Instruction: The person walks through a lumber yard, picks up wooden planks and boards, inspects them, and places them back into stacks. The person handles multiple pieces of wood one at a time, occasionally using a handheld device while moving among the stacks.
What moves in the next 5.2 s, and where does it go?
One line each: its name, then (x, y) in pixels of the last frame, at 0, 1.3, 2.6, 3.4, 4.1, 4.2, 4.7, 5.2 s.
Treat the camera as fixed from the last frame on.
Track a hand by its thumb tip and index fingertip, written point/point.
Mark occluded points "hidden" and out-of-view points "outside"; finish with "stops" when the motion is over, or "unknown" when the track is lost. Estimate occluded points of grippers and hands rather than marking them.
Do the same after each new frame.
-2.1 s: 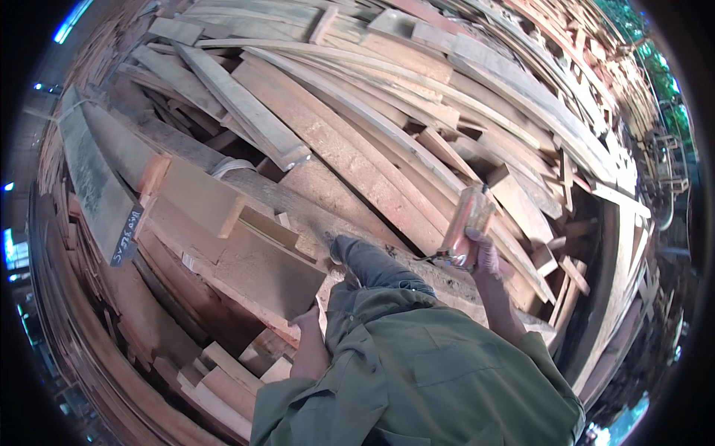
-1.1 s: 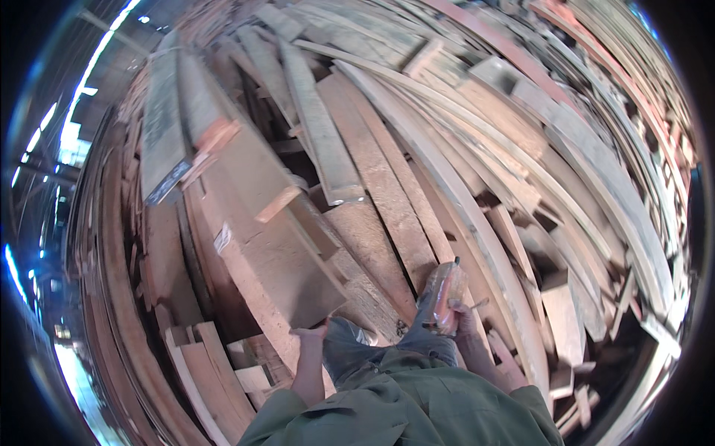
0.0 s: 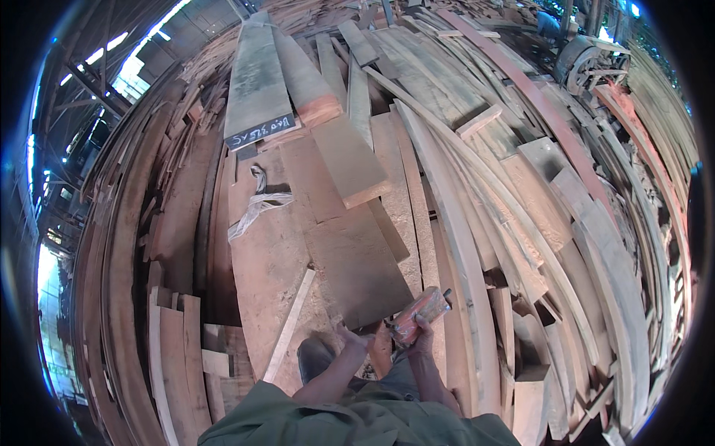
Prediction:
plastic-wrapped crane remote control: (418, 317) (457, 443) (496, 382) (573, 344) (585, 288) (588, 278) (594, 268) (605, 281)
strapped bundle of long wooden planks: (293, 134) (358, 151) (371, 150) (422, 137) (426, 123) (425, 119) (457, 112) (478, 107)
left hand: (338, 319)/(355, 309) (390, 279)/(398, 285) (406, 267)/(417, 272) (428, 254)/(425, 254) (460, 261)/(453, 266) (468, 262)/(460, 267) (516, 251)/(511, 253) (554, 237)/(548, 240)
right hand: (418, 319)/(413, 309) outside/(455, 440) (494, 386)/(499, 378) (577, 345)/(574, 340) (588, 292)/(582, 285) (592, 280)/(586, 274) (599, 271)/(591, 264) (609, 283)/(601, 277)

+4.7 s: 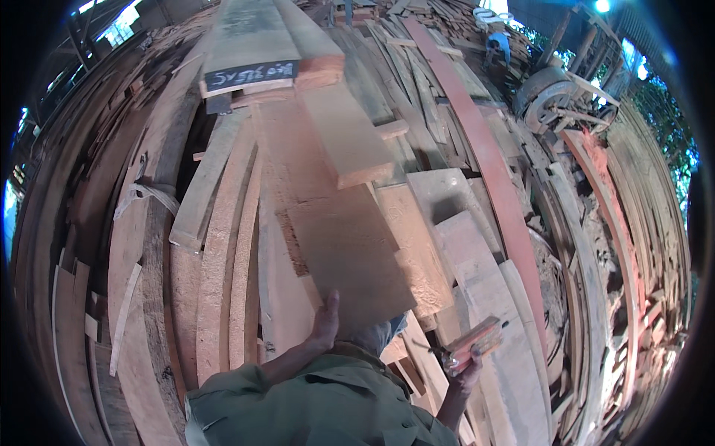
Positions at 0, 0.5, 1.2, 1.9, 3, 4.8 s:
plastic-wrapped crane remote control: (471, 345) (483, 367) (512, 385) (530, 391) (553, 349) (556, 375)
strapped bundle of long wooden planks: (290, 100) (319, 97) (360, 122) (383, 156) (382, 106) (409, 146)
left hand: (333, 294)/(339, 295) (398, 290)/(397, 291) (441, 307)/(432, 297) (425, 313)/(410, 313) (455, 326)/(468, 310) (458, 359)/(472, 340)
right hand: (476, 351)/(470, 338) (487, 372)/(480, 359) (513, 393)/(508, 374) (535, 401)/(531, 387) (549, 356)/(540, 357) (570, 374)/(566, 367)

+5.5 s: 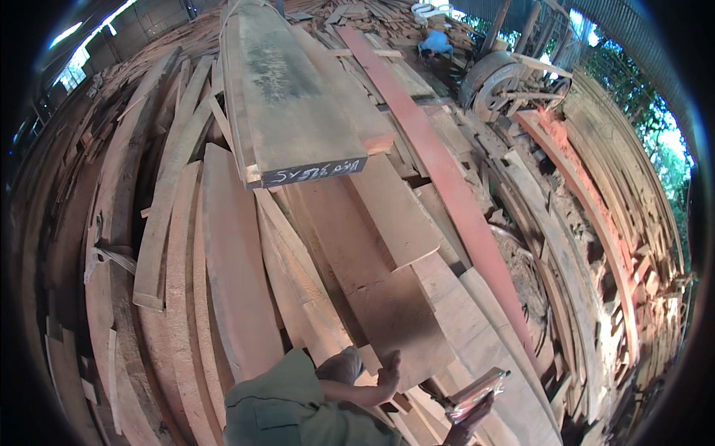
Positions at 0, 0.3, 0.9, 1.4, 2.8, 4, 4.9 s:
plastic-wrapped crane remote control: (476, 395) (480, 391) (481, 389) (477, 381) (469, 364) (467, 360) (468, 356)
strapped bundle of long wooden planks: (313, 162) (314, 166) (309, 182) (306, 183) (307, 192) (322, 192) (317, 189)
left hand: (396, 376)/(393, 359) (398, 359)/(389, 361) (392, 357)/(387, 357) (392, 356)/(388, 356) (382, 349)/(377, 353) (397, 350)/(393, 351) (394, 348)/(389, 349)
right hand: (494, 395)/(488, 383) (498, 391)/(490, 380) (502, 389)/(492, 380) (498, 379)/(487, 371) (481, 369)/(474, 363) (475, 369)/(471, 361) (477, 364)/(473, 355)

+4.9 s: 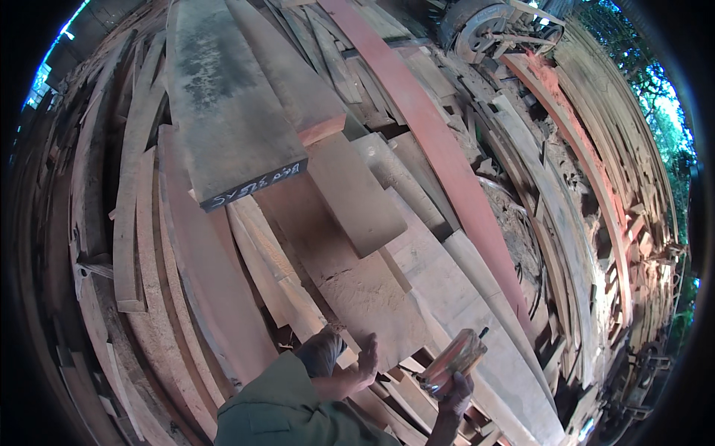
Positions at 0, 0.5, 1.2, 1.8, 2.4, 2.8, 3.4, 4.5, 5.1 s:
plastic-wrapped crane remote control: (451, 362) (451, 352) (474, 316) (482, 277) (478, 189) (447, 174) (422, 152) (391, 121) (394, 119)
strapped bundle of long wooden planks: (268, 162) (261, 147) (252, 132) (255, 100) (252, 94) (247, 85) (255, 101) hidden hidden
left hand: (374, 339)/(371, 335) (370, 332)/(367, 327) (352, 311)/(350, 309) (343, 272)/(339, 273) (339, 239)/(336, 251) (333, 239)/(329, 253) (325, 257)/(325, 265) unknown
right hand: (459, 375)/(458, 358) (459, 365)/(457, 348) (483, 329)/(481, 313) (495, 285)/(487, 268) (491, 189)/(479, 179) (460, 167)/(447, 164) (430, 146)/(419, 147) (391, 114)/(384, 114) (395, 106)/(386, 108)

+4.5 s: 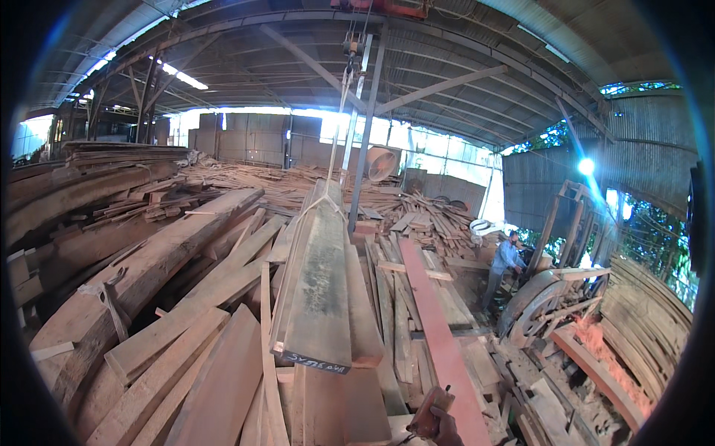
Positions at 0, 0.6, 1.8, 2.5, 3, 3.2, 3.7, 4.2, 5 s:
plastic-wrapped crane remote control: (431, 411) (434, 410) (446, 405) (447, 417) (448, 425) (444, 432) outside outside outside
strapped bundle of long wooden planks: hidden hidden hidden hidden (326, 348) (329, 350) (312, 369) (303, 371) (288, 378)
right hand: (434, 406)/(428, 404) (439, 401)/(431, 401) (452, 398)/(443, 397) (457, 404)/(449, 401) (460, 415)/(451, 413) (455, 422)/(445, 420) outside outside outside

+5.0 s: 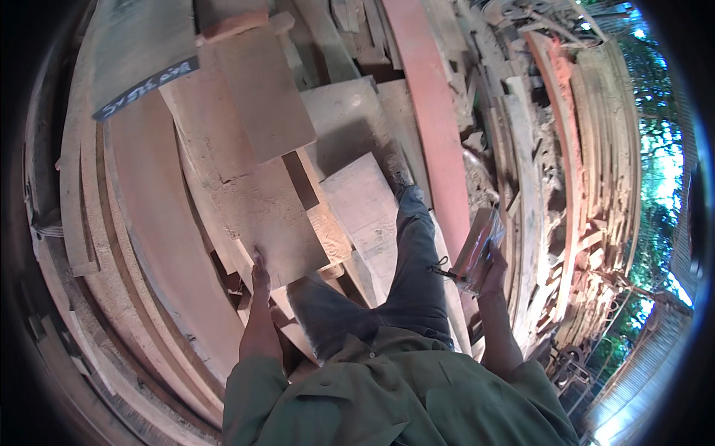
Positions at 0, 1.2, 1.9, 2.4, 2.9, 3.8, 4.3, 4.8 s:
plastic-wrapped crane remote control: (477, 250) (476, 209) (530, 107) (502, 51) outside (362, 3) (355, 0) (366, 9)
strapped bundle of long wooden planks: (190, 89) (161, 102) (168, 72) (167, 46) stops
short wooden spacer block: (280, 22) (280, 22) (280, 22) (280, 22) (280, 22) (249, 53) (233, 29) (220, 24)
left hand: (258, 255)/(259, 254) (236, 266)/(234, 267) (297, 270)/(293, 275) (307, 229)/(309, 242) (268, 80)/(270, 86) (228, 69)/(229, 83) (217, 33)/(209, 49) (202, 22)/(195, 35)
right hand: (493, 244)/(482, 237) (489, 201)/(475, 202) (539, 102)/(524, 100) (513, 46)/(494, 45) outside outside/(356, 7) outside/(351, 3) (373, 9)/(360, 11)

